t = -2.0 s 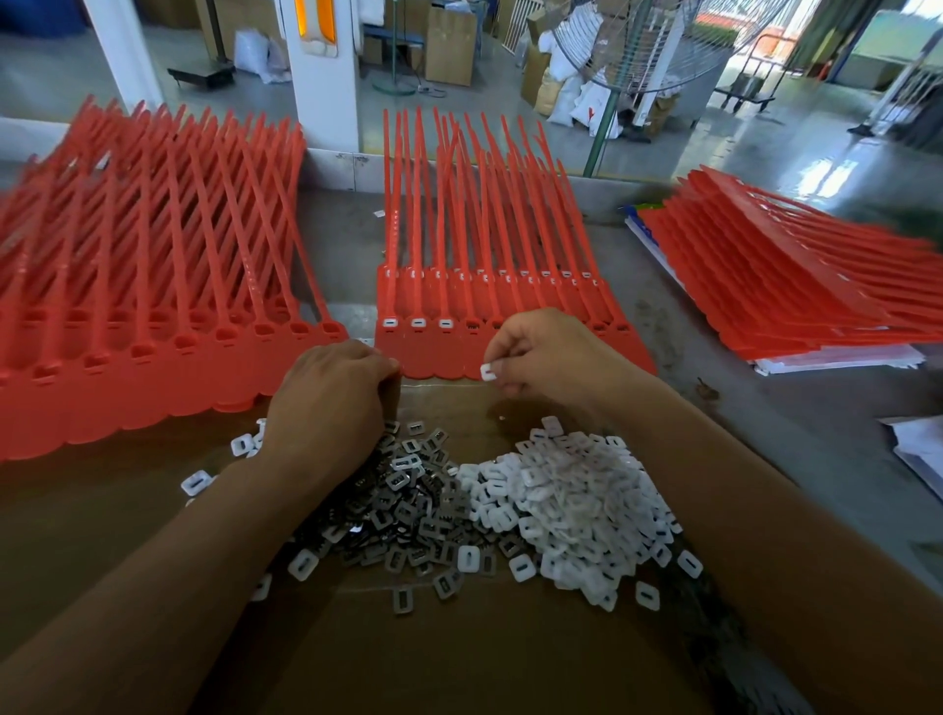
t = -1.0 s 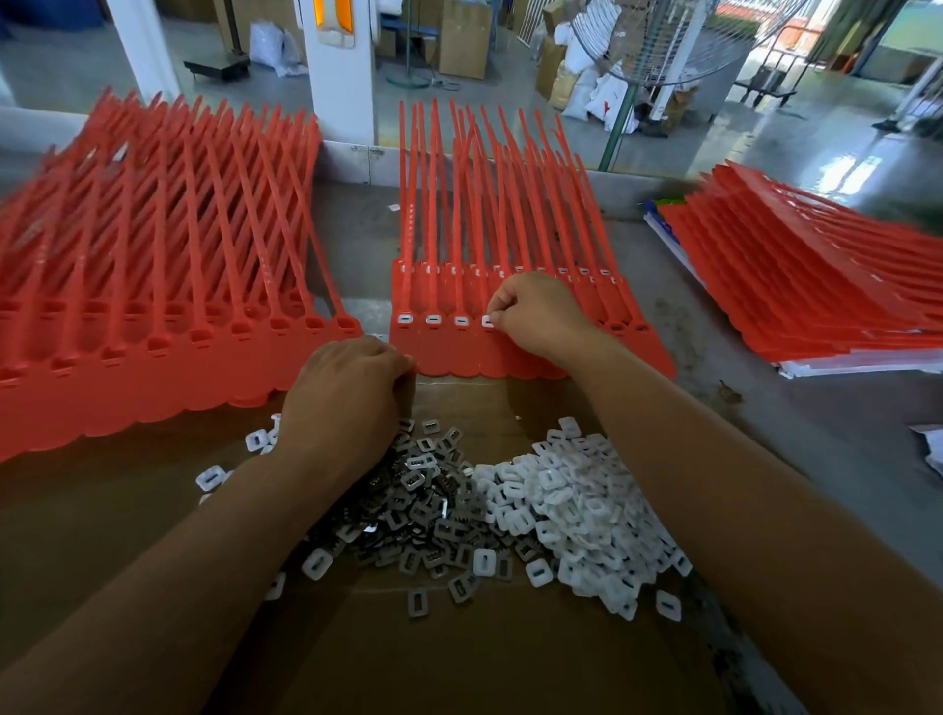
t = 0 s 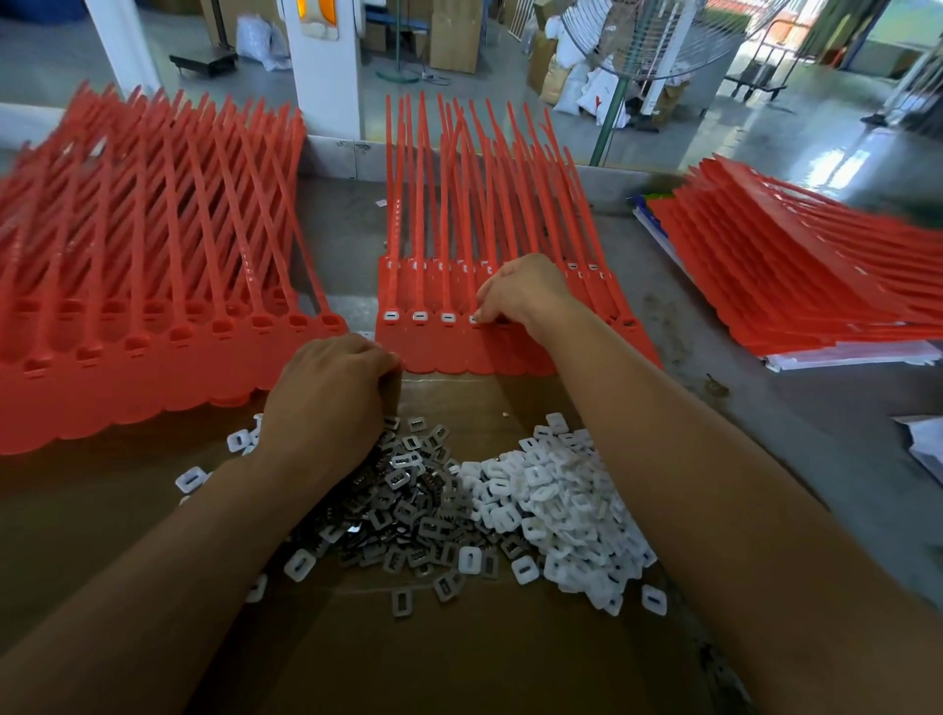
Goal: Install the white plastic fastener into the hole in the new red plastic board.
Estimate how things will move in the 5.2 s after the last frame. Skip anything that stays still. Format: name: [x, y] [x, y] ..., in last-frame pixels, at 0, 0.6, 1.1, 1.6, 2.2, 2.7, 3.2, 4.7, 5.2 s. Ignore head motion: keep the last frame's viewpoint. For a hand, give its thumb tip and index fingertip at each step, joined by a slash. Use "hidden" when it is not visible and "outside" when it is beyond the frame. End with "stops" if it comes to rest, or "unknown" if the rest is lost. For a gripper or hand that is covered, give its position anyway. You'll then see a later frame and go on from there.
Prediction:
white plastic fastener: [556, 423] [556, 423] [556, 423] [551, 422] [551, 423] [538, 353] [505, 318] stops
right hand: [474, 318]/[481, 297] [474, 319]/[473, 301] [540, 406]/[534, 398] [545, 426]/[543, 420] [548, 426]/[546, 420] [537, 347]/[531, 349] [507, 307]/[494, 309] [502, 312]/[510, 308] [520, 372]/[522, 373]

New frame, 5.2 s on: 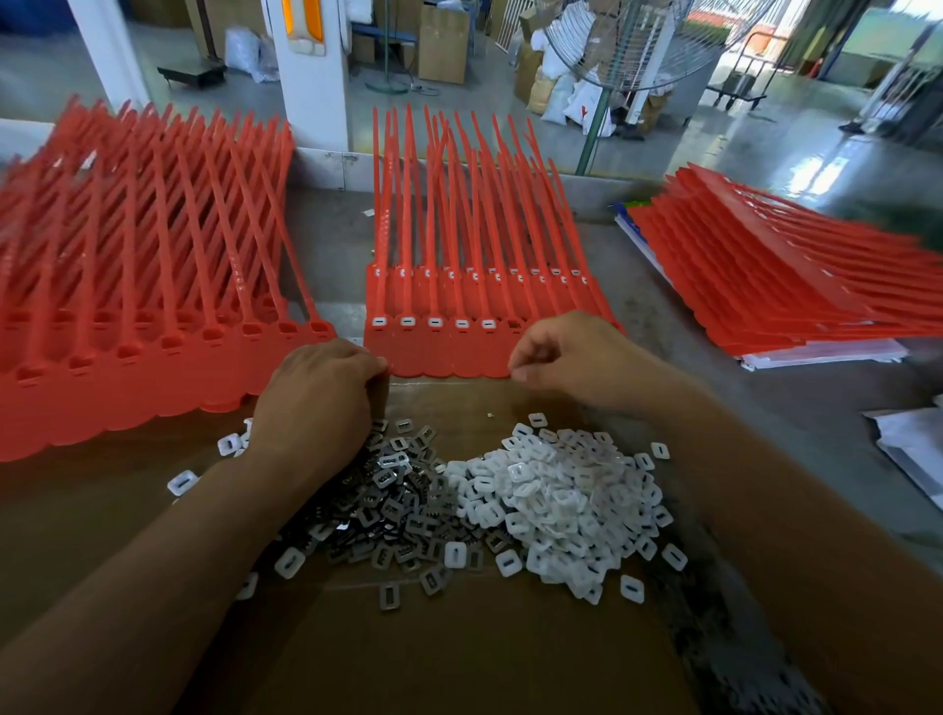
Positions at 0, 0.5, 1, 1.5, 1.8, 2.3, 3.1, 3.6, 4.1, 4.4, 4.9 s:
white plastic fastener: [522, 431] [518, 436] [537, 371] [534, 383] [528, 389] [528, 358] [512, 324] stops
right hand: [504, 375]/[506, 375] [501, 430]/[514, 430] [535, 363]/[543, 365] [542, 376]/[546, 382] [531, 391]/[528, 389] [517, 362]/[521, 358] [513, 321]/[502, 315] [516, 322]/[504, 312] [518, 321]/[510, 309] [510, 324]/[506, 310] [528, 415]/[533, 410]

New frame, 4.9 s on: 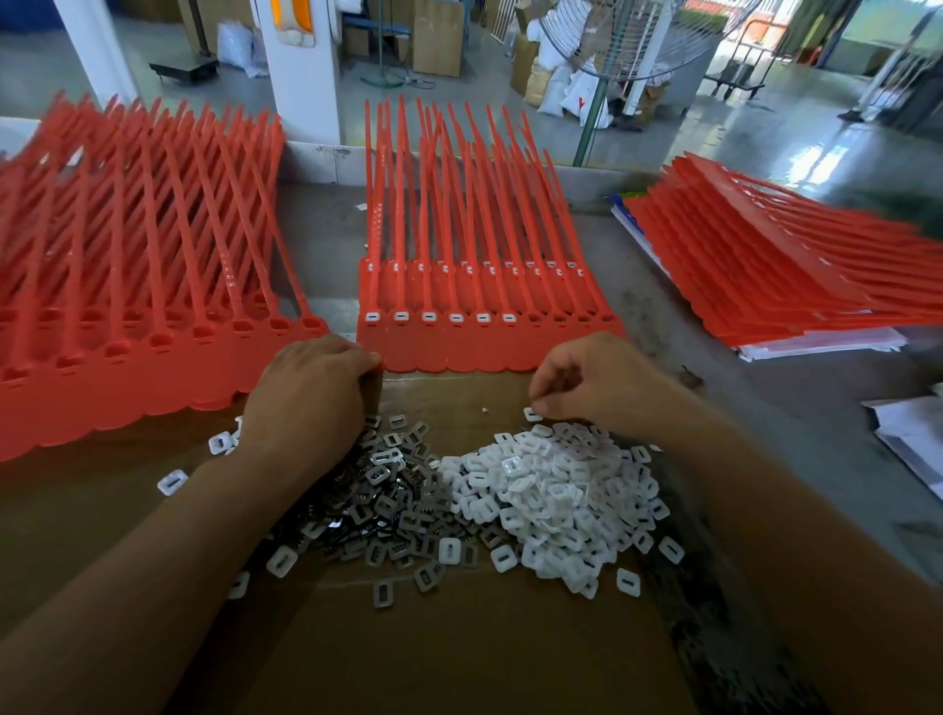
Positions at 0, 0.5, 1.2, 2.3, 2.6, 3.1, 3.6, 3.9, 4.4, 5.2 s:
white plastic fastener: [533, 414] [528, 413] [533, 386] [537, 312] [533, 316] stops
right hand: [524, 409]/[528, 403] [517, 419]/[517, 409] [528, 386]/[536, 387] [535, 307]/[532, 300] [530, 311]/[523, 311] [527, 320]/[526, 315] [527, 319]/[539, 292] [532, 315]/[534, 315] [544, 370]/[547, 369] [564, 400]/[553, 407]

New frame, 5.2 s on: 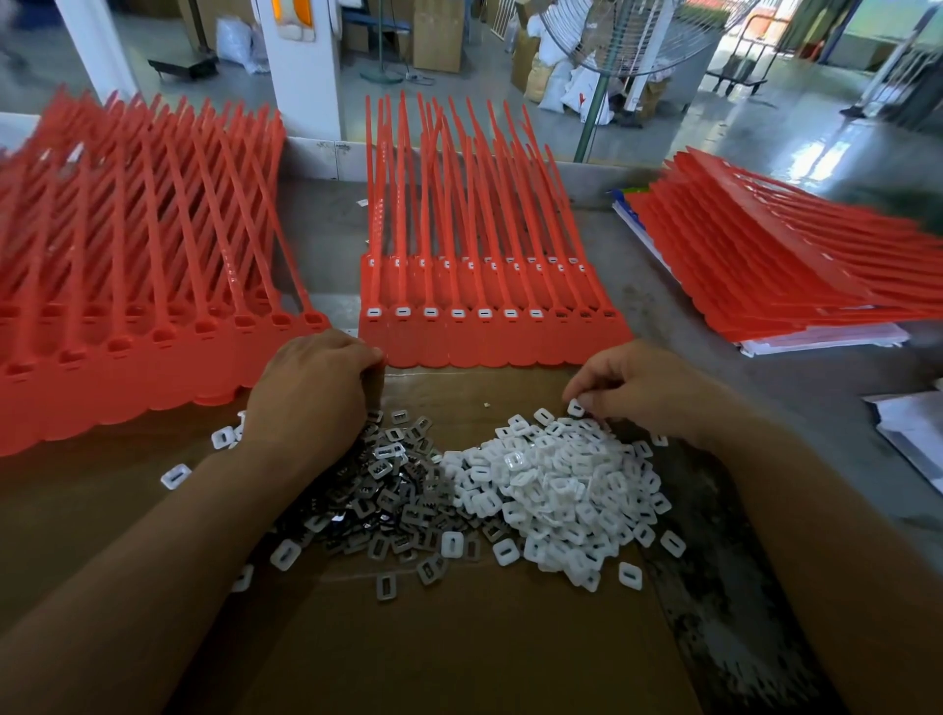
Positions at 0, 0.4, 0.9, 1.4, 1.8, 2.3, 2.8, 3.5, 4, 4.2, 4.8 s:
white plastic fastener: [576, 408] [583, 319] [562, 315] stops
white plastic fastener: [544, 417] [544, 417] [544, 417] [544, 417] [544, 417] [544, 417] [544, 417] [546, 419] [571, 366] [597, 322] [585, 316]
right hand: [569, 396]/[558, 403] [579, 316]/[577, 313] [559, 306]/[551, 306] [558, 314]/[553, 312] [561, 318]/[566, 310] [561, 310]/[564, 306] [541, 377]/[550, 380] [529, 416]/[540, 414] [563, 365]/[559, 359] [592, 319]/[585, 310] [582, 312]/[575, 306]

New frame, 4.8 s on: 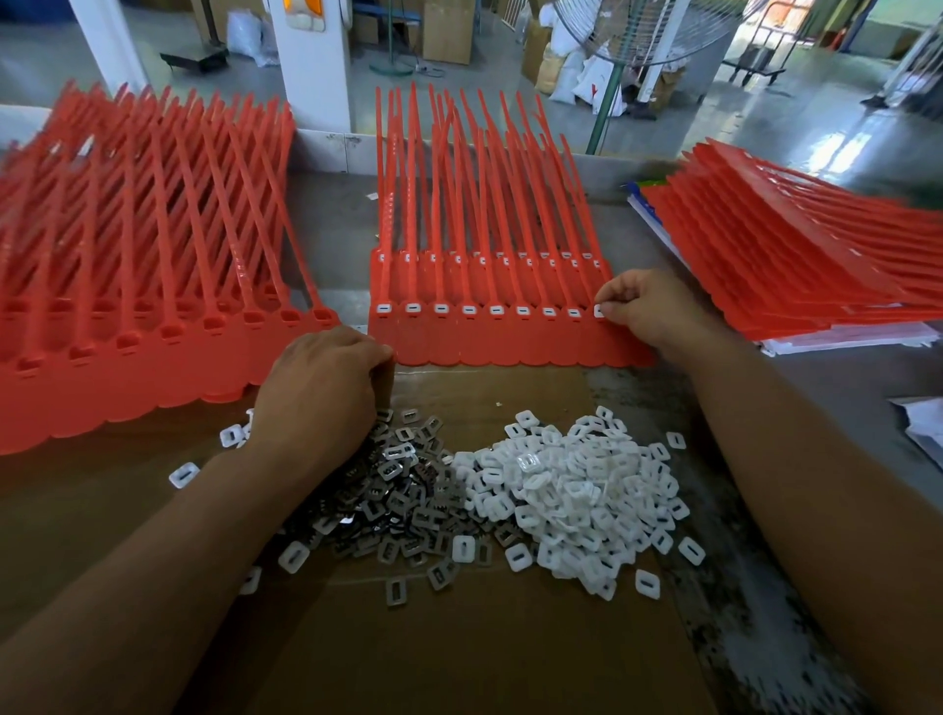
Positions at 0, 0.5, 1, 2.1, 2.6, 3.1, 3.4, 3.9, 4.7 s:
white plastic fastener: [604, 414] [604, 414] [604, 414] [604, 408] [609, 397] [634, 333] [635, 306] [626, 310] [621, 311]
right hand: [595, 307]/[589, 300] [590, 311]/[587, 304] [593, 320]/[597, 298] [595, 418]/[597, 408] [602, 388]/[607, 394] [636, 330]/[630, 323] [630, 303]/[625, 300] [620, 308]/[614, 306] [617, 311]/[623, 287]

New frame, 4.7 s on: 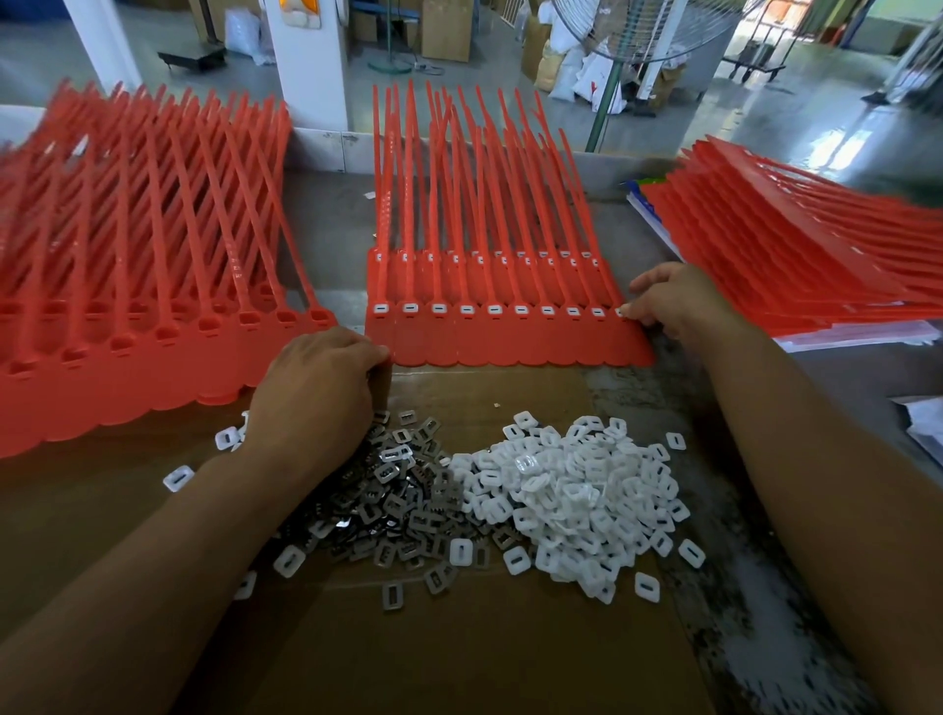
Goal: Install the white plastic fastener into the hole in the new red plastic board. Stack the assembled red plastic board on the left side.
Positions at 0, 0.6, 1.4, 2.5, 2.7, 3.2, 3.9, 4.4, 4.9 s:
red plastic seal board with white fasteners: [494, 288] [494, 288] [495, 277] [494, 254] [484, 249] stops
red plastic seal board with empty holes: [137, 317] [137, 317] [137, 317] [137, 317] [137, 317] [137, 317] [112, 322] [117, 324] [157, 259]
white plastic fastener: [467, 310] [467, 310] [467, 310] [461, 276] [453, 267] [450, 263] [450, 263] [450, 263] hidden
white plastic fastener: [494, 310] [494, 310] [494, 310] [488, 273] [479, 267] [476, 264] [476, 264] [476, 264] hidden
white plastic fastener: [520, 310] [520, 310] [520, 310] [515, 273] [505, 268] stops
white plastic fastener: [547, 310] [547, 310] [547, 310] [541, 269] [530, 268] stops
white plastic fastener: [572, 311] [572, 311] [572, 311] [567, 265] [554, 268] stops
white plastic fastener: [597, 311] [597, 311] [597, 311] [593, 260] [577, 266] stops
white plastic fastener: [620, 311] [624, 304] [624, 304] [620, 255] [602, 263] stops
left hand: [351, 363]/[381, 338] [351, 367]/[381, 343] [355, 354]/[384, 301] [357, 365]/[382, 344] [360, 367]/[384, 338] [352, 347]/[379, 327] [363, 362]/[377, 356] [374, 353]/[383, 363] [366, 349]/[389, 315]
right hand: [617, 312]/[623, 287] [637, 307]/[637, 298] [608, 356]/[619, 288] [602, 308]/[601, 288] [590, 299]/[595, 305] [488, 292]/[484, 304] [303, 320]/[332, 331] [322, 310]/[320, 312] [340, 218]/[324, 193]

